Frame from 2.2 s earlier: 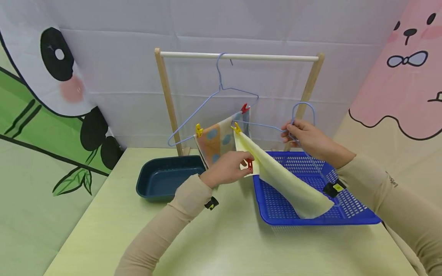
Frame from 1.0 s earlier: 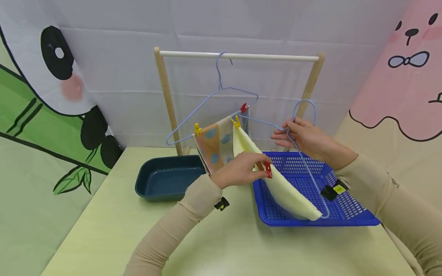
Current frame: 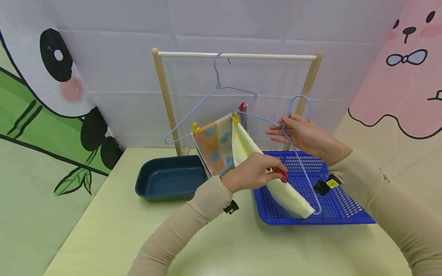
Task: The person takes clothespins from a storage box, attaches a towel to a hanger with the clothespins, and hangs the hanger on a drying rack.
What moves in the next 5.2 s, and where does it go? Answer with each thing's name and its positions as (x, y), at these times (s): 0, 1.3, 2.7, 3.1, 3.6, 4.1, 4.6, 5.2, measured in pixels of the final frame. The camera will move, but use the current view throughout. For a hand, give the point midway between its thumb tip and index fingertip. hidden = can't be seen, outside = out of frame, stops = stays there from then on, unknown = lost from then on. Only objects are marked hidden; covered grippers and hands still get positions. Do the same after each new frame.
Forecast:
light blue wire hanger: (282, 129) (281, 129) (282, 131) (283, 134) (286, 136) (288, 137) (289, 136) (291, 130)
pale yellow towel: (274, 185) (266, 165) (267, 162) (279, 184) (282, 181) (288, 179) (287, 171) (286, 164)
red clothespin: (282, 176) (301, 195) (308, 195) (309, 196) (319, 191) (328, 180) (332, 167) (339, 150)
yellow clothespin: (235, 118) (235, 119) (235, 121) (236, 126) (236, 130) (229, 140) hidden hidden
left hand: (277, 175) (298, 197) (292, 189) (279, 175) (266, 156) (258, 143) (249, 134) (248, 136)
right hand: (273, 121) (272, 122) (271, 124) (272, 128) (276, 130) (279, 132) (282, 133) (283, 127)

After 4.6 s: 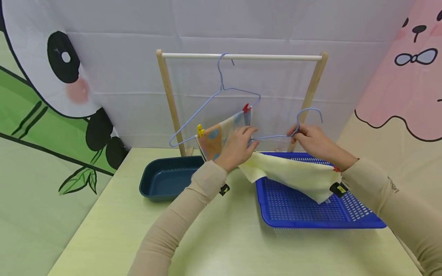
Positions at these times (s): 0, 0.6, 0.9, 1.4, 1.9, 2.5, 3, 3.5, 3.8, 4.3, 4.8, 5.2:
light blue wire hanger: (293, 137) (295, 131) (297, 126) (293, 118) (280, 114) (264, 107) (256, 105) (260, 101) (262, 96) (267, 89) stops
pale yellow towel: (291, 172) (289, 166) (286, 163) (278, 162) (266, 161) (254, 161) (248, 161) (251, 155) (255, 149) (261, 142) (261, 136) (261, 137)
red clothespin: (337, 169) (344, 152) (347, 143) (340, 136) (323, 129) (304, 121) (295, 116) (299, 112) (301, 109) (301, 97) stops
left hand: (252, 135) (251, 137) (252, 140) (247, 134) (236, 133) (225, 131) (218, 130) (224, 124) (228, 120) (233, 112) (236, 108) (236, 108)
right hand: (285, 134) (286, 128) (290, 122) (289, 118) (275, 113) (259, 106) (252, 104) (255, 100) (257, 95) (261, 88) stops

